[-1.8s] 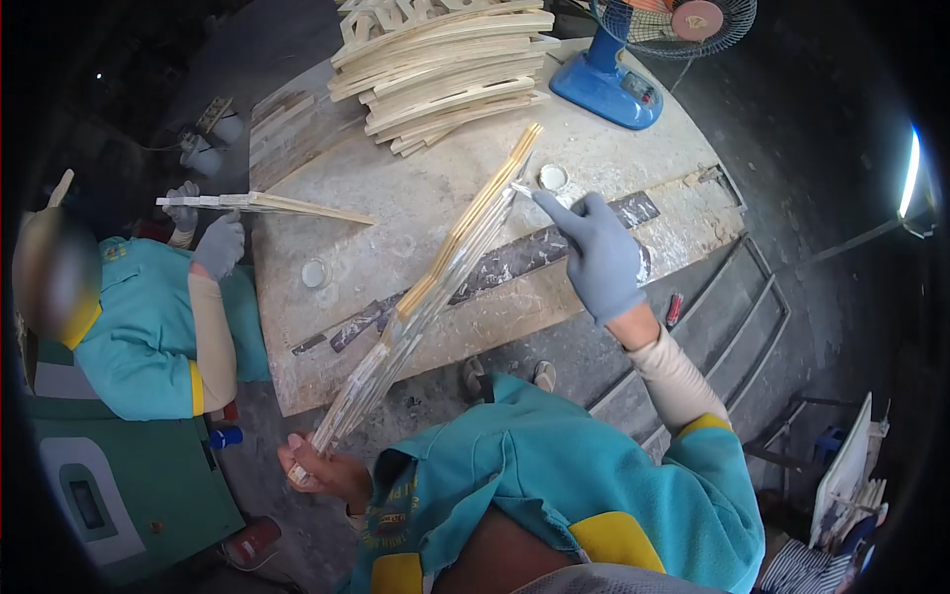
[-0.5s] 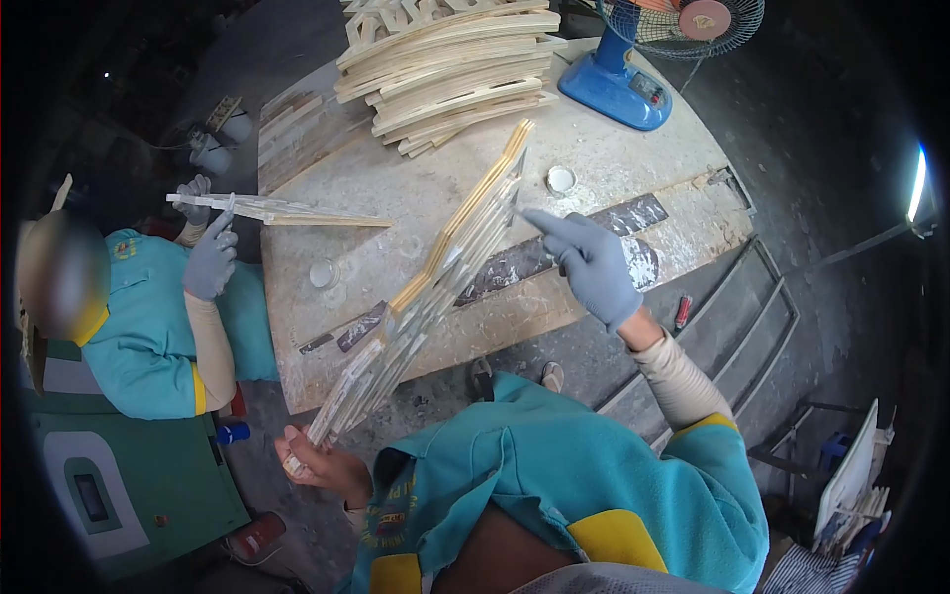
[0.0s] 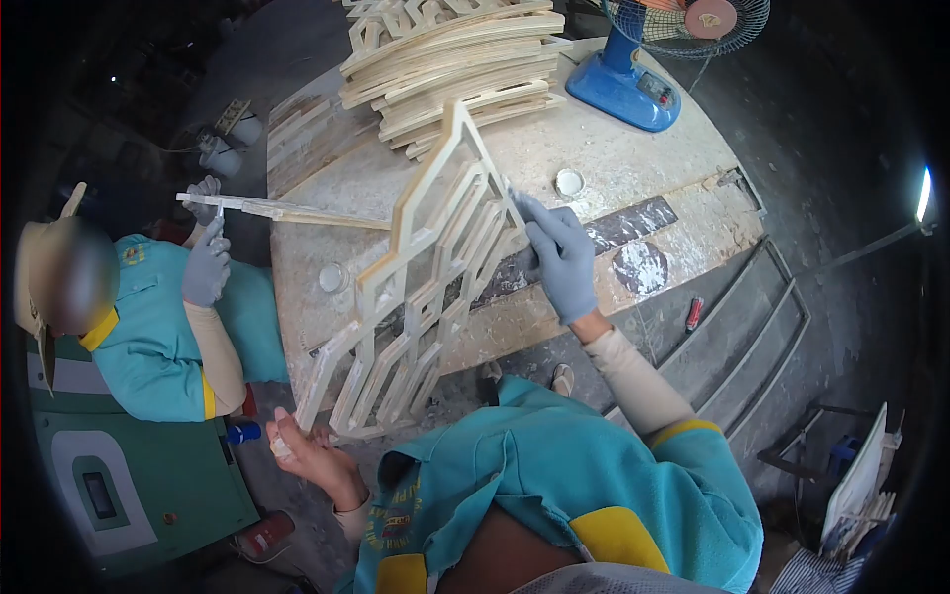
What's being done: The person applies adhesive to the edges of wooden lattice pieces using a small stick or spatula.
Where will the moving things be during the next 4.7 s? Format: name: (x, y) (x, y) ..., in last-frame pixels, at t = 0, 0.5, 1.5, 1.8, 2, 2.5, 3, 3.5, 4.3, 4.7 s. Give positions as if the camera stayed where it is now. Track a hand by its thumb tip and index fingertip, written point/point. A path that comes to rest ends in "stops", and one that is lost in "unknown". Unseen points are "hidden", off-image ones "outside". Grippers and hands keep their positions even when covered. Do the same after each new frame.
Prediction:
wooden lattice panel: (419, 297) (414, 295) (426, 309) (426, 307) (428, 306) (439, 312) (446, 313) stops
small putty spatula: (515, 195) (437, 226) (525, 250) (544, 224) (510, 264) (549, 270) (570, 238) (542, 262) (571, 225) (564, 240)
left hand: (274, 414)/(292, 427) (280, 413)/(295, 434) (283, 406)/(304, 428) (283, 409)/(306, 428) (286, 410)/(305, 427) (294, 422)/(315, 431) (302, 425)/(322, 436) stops
right hand: (533, 233)/(523, 199) (472, 247)/(454, 219) (575, 272)/(520, 244) (597, 258)/(550, 221) (568, 285)/(520, 254) (605, 305)/(565, 277) (628, 290)/(587, 242) (600, 303)/(551, 259) (607, 281)/(582, 235) (615, 286)/(587, 238)

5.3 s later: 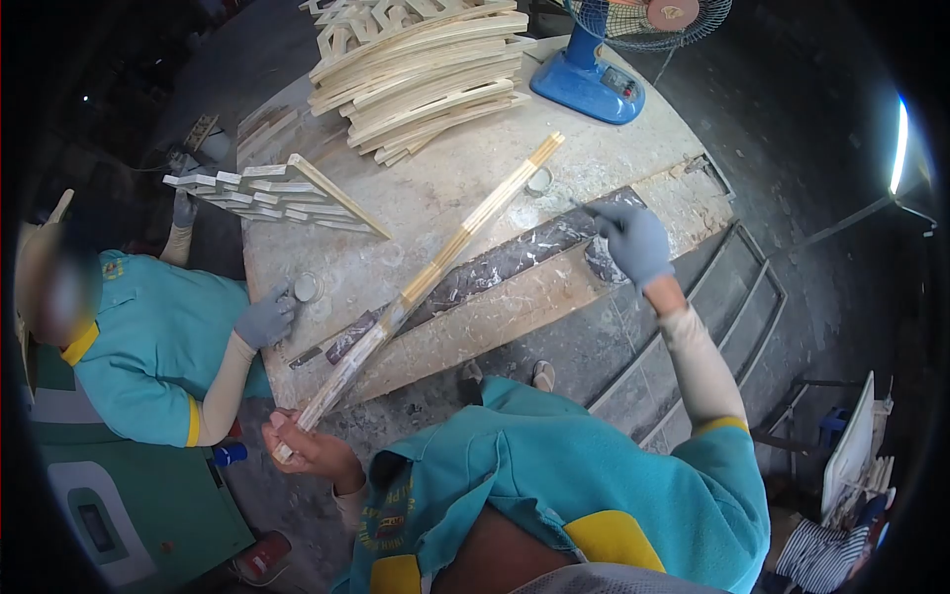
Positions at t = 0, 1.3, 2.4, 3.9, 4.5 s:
wooden lattice panel: (416, 293) (412, 282) (430, 308) (428, 302) (393, 283)
small putty spatula: (585, 208) (569, 183) (464, 310) (477, 292) (530, 277)
left hand: (270, 419)/(293, 424) (289, 393)/(303, 409) (327, 411)/(331, 430) (319, 409)/(327, 421) (280, 396)/(304, 410)
right hand: (601, 222)/(589, 208) (590, 214)/(577, 178) (533, 340)/(482, 312) (516, 327)/(493, 289) (543, 309)/(532, 266)

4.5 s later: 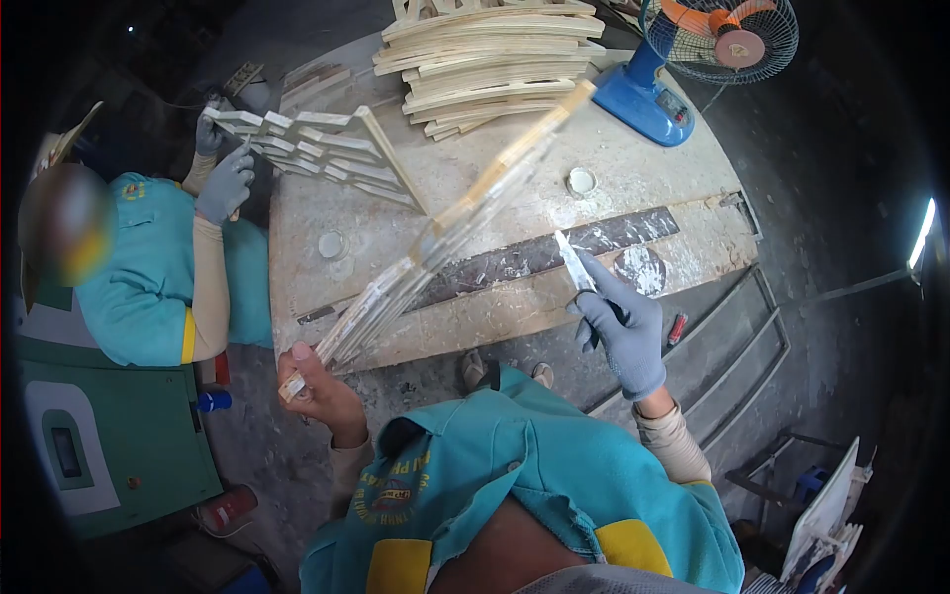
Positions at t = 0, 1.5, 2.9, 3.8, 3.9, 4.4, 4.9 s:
wooden lattice panel: (438, 249) (463, 244) (471, 230) (468, 236) (469, 237) (470, 232) (467, 226)
small putty spatula: (576, 269) (512, 244) (510, 214) (516, 224) (537, 196) (536, 170) (519, 177)
left hand: (295, 344)/(317, 363) (394, 356)/(382, 334) (398, 346)/(388, 323) (409, 355)/(395, 328) (409, 356)/(395, 329) (401, 347)/(387, 321) (397, 347)/(383, 318)
right hand: (583, 303)/(579, 259) (545, 283)/(523, 247) (544, 265)/(521, 218) (567, 260)/(535, 220) (572, 245)/(545, 201) (586, 219)/(547, 168) (567, 227)/(533, 180)

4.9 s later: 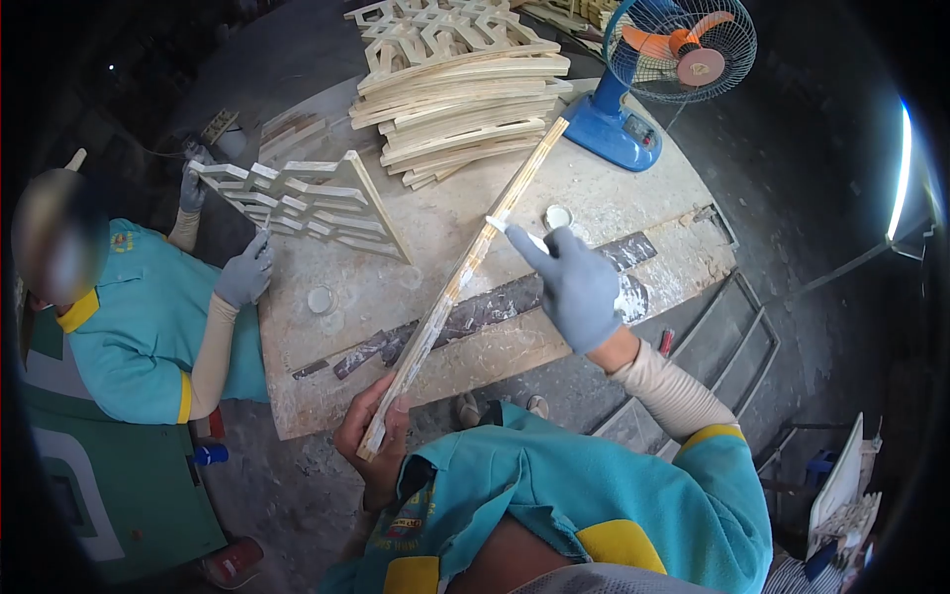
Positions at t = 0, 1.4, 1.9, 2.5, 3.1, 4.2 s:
small putty spatula: (502, 226) (512, 214) (498, 237) (594, 223) (568, 219) (548, 208)
left hand: (401, 400)/(385, 373) (396, 398)/(384, 373) (393, 396)/(379, 373) (393, 398)/(378, 373) (390, 393)/(375, 373) (390, 420)/(372, 397)
right hand: (550, 269)/(515, 228) (570, 258)/(530, 212) (566, 255)/(511, 229) (602, 224)/(590, 217) (567, 220)/(575, 219) (600, 234)/(560, 210)

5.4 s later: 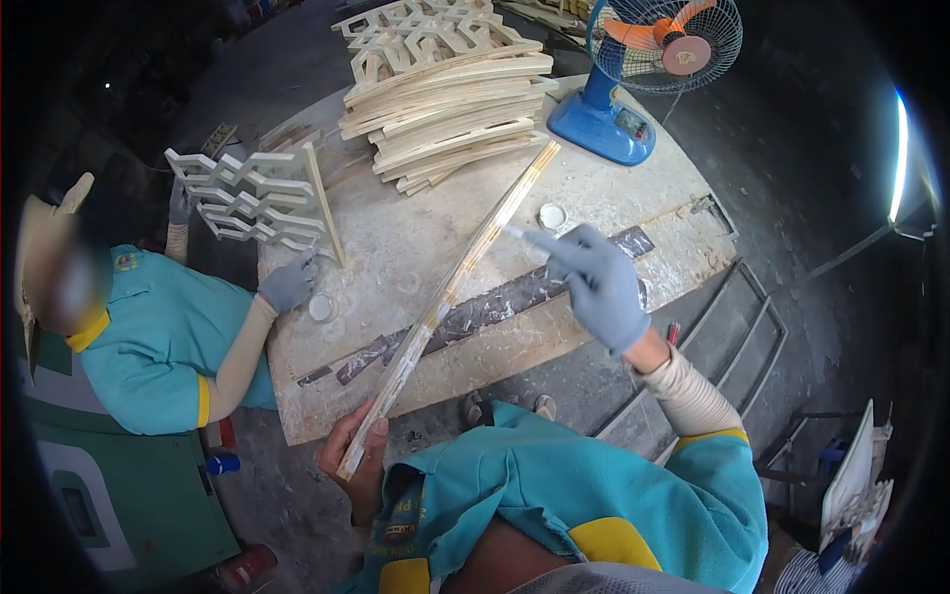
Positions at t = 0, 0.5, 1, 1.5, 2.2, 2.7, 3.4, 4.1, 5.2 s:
small putty spatula: (518, 233) (548, 183) (533, 207) (552, 154) (551, 152) (534, 171) (550, 160) (546, 154) (535, 192)
right hand: (564, 261)/(538, 232) (586, 217)/(560, 188) (565, 238)/(535, 209) (594, 202)/(561, 159) (594, 202)/(561, 156) (588, 203)/(550, 165) (588, 201)/(560, 167) (596, 191)/(562, 158) (569, 241)/(542, 204)

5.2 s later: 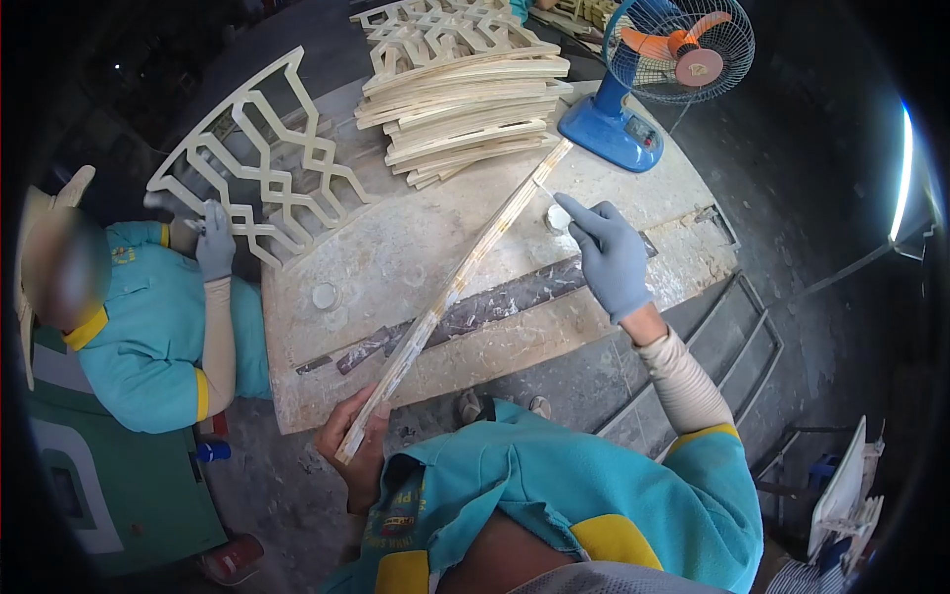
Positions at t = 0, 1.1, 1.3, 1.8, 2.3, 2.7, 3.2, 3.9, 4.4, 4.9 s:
wooden lattice panel: (447, 294) (441, 292) (439, 286) (437, 277) (445, 283) (442, 283) (432, 292) (425, 298) (440, 298) (429, 305)
small putty spatula: (549, 193) (528, 223) (548, 172) (541, 169) (504, 221) (503, 208) (487, 224) (480, 241) (491, 247) (513, 271)
left hand: (382, 407)/(369, 386) (377, 405)/(364, 383) (363, 397)/(354, 376) (355, 392)/(350, 377) (376, 391)/(364, 373) (383, 394)/(370, 375) (386, 394)/(374, 372) (386, 392)/(372, 369) (394, 395)/(379, 373) (394, 402)/(379, 378)
right hand: (580, 243)/(556, 205) (555, 257)/(536, 222) (549, 208)/(547, 175) (569, 208)/(548, 170) (561, 269)/(518, 222) (548, 258)/(513, 213) (546, 262)/(501, 221) (534, 265)/(495, 237) (533, 283)/(508, 248) (540, 300)/(517, 271)

